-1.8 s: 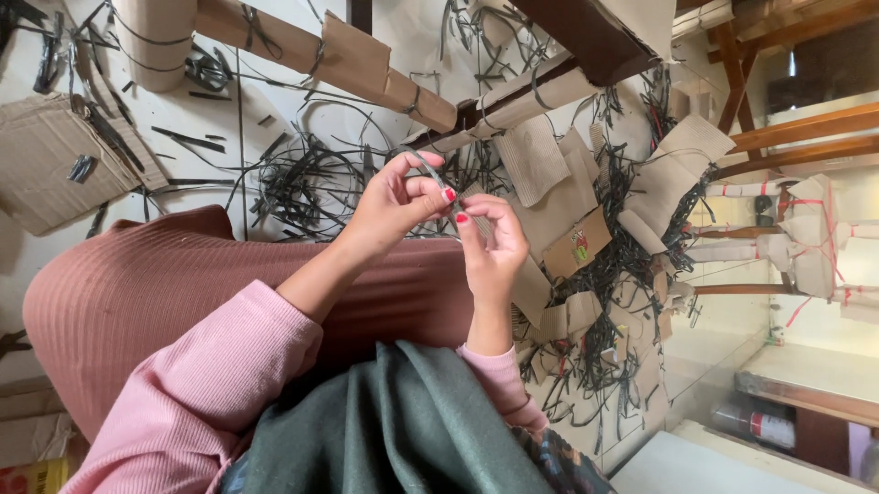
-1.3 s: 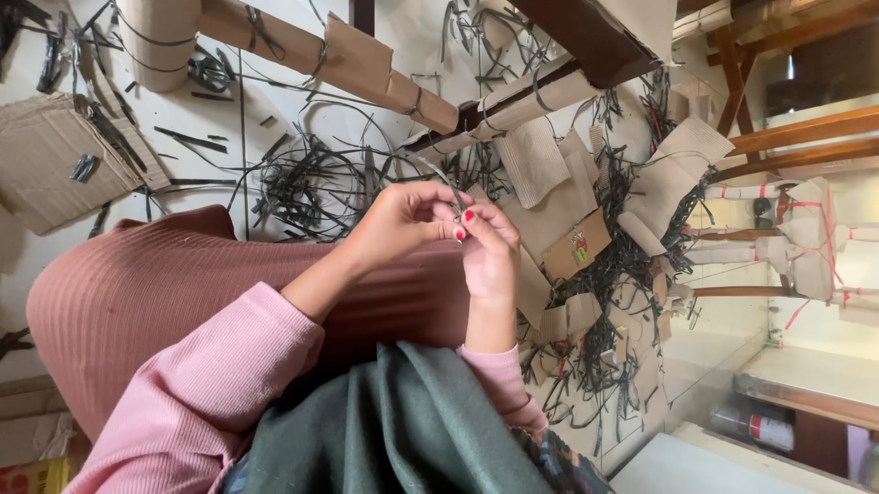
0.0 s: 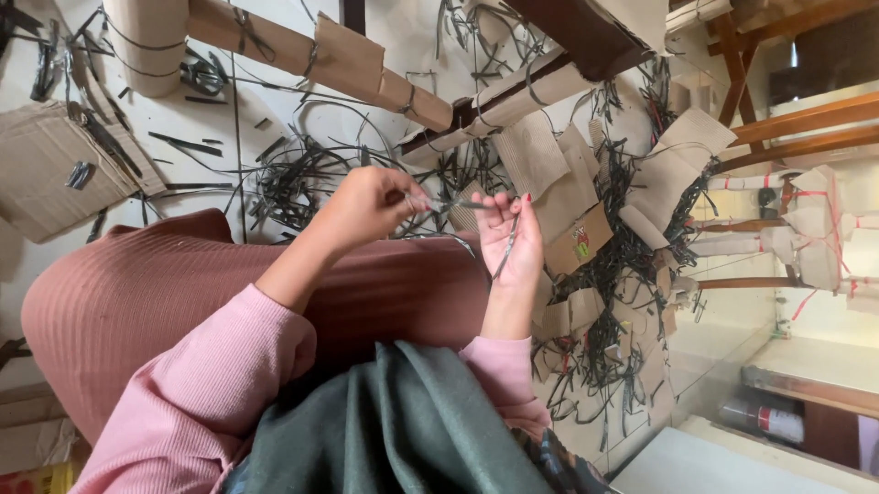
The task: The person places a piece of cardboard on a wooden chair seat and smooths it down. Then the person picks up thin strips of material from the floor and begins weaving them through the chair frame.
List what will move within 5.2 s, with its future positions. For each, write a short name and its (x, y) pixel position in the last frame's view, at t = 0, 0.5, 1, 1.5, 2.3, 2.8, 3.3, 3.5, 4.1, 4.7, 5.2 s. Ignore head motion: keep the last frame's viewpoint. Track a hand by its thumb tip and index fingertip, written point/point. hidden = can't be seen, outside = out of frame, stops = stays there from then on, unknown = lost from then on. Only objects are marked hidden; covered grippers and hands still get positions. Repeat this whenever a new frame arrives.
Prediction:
thin dark plastic strip: (464, 206) (429, 222) (473, 220) (455, 204) (433, 216) (490, 208) (495, 225) (490, 229) (483, 233) (441, 194) (415, 163)
left hand: (428, 208)/(427, 205) (391, 139)/(402, 151) (421, 210)/(420, 198) (391, 140)/(402, 163) (384, 130)/(394, 154) (422, 212)/(416, 201) (396, 201)/(396, 182) (450, 213)/(450, 207) (448, 231)/(447, 223) (392, 137)/(399, 144) (405, 155)/(411, 154)
right hand: (528, 196)/(515, 213) (435, 231)/(442, 219) (543, 202)/(525, 226) (493, 206)/(478, 228) (449, 238)/(451, 227) (560, 210)/(552, 222) (576, 209)/(563, 217) (546, 208)/(533, 218) (545, 210)/(533, 222) (485, 213)/(486, 216) (431, 216)/(452, 175)

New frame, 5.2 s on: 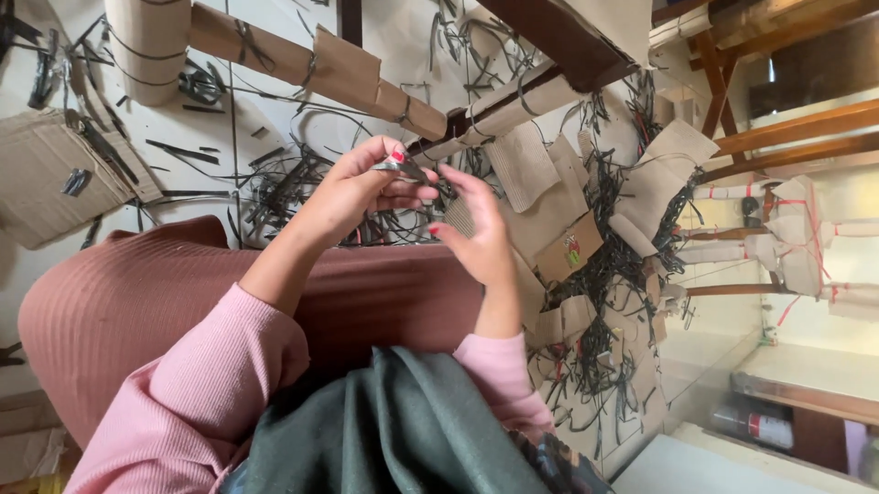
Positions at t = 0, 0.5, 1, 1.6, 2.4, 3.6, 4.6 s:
thin dark plastic strip: (409, 170) (420, 176) (464, 262) (419, 204) (384, 174) (428, 181) (491, 195)
left hand: (400, 162)/(405, 162) (349, 116)/(357, 124) (383, 197)/(366, 146) (439, 202)/(457, 159) (337, 104)/(366, 125) (344, 111)/(368, 128) (367, 144)/(366, 89)
right hand: (425, 222)/(445, 182) (480, 216)/(470, 221) (519, 213)/(505, 213) (446, 229)/(436, 240) (426, 246)/(425, 250) (437, 223)/(421, 216) (504, 238)/(486, 238)

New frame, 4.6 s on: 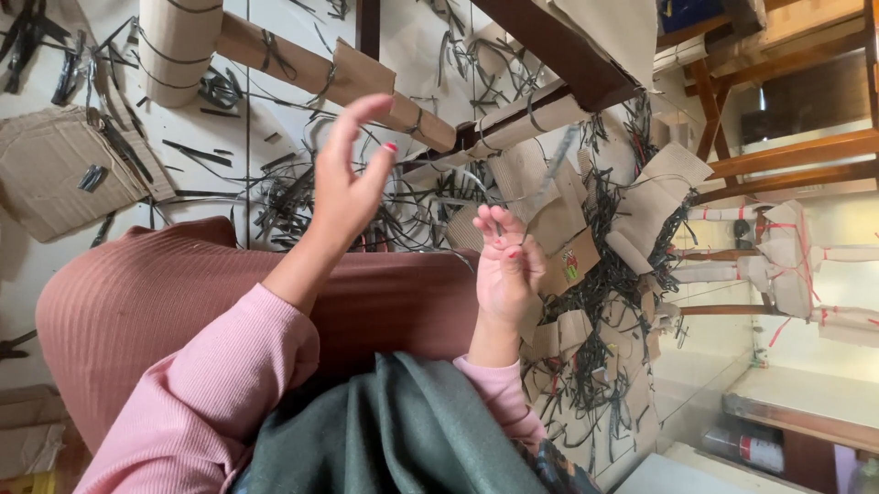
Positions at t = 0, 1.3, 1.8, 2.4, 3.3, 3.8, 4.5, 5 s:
thin dark plastic strip: (503, 206) (446, 201) (433, 231) (450, 220) (460, 222) stops
left hand: (387, 151)/(390, 99) (444, 207)/(450, 216) (413, 243)/(425, 238) (447, 217)/(445, 212) (451, 226)/(456, 217) (451, 221)/(444, 187) (447, 218)/(444, 193) (447, 220)/(455, 211)
right hand: (514, 247)/(495, 247) (439, 215)/(440, 218) (427, 249)/(425, 253) (459, 222)/(455, 223) (464, 221)/(454, 234) (455, 231)/(454, 219) (463, 221)/(458, 224) (462, 225)/(457, 224)

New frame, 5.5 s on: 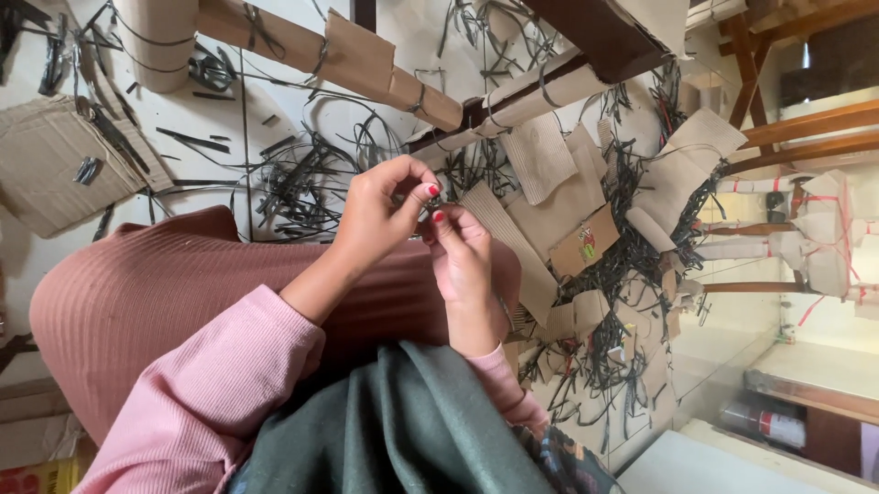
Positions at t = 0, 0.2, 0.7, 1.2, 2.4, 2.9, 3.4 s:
thin dark plastic strip: (431, 207) (425, 206) (433, 201) (427, 209) (499, 348) (500, 314) (641, 33)
left hand: (439, 184)/(437, 186) (426, 168)/(427, 169) (441, 185)/(441, 187) (436, 181)/(431, 182) (480, 349)/(492, 344) (491, 362)/(476, 393) (411, 98)/outside
right hand: (437, 211)/(434, 215) (429, 219)/(427, 224) (431, 209)/(430, 216) (408, 223)/(410, 225) (523, 332)/(517, 325) (525, 254)/(513, 251) outside

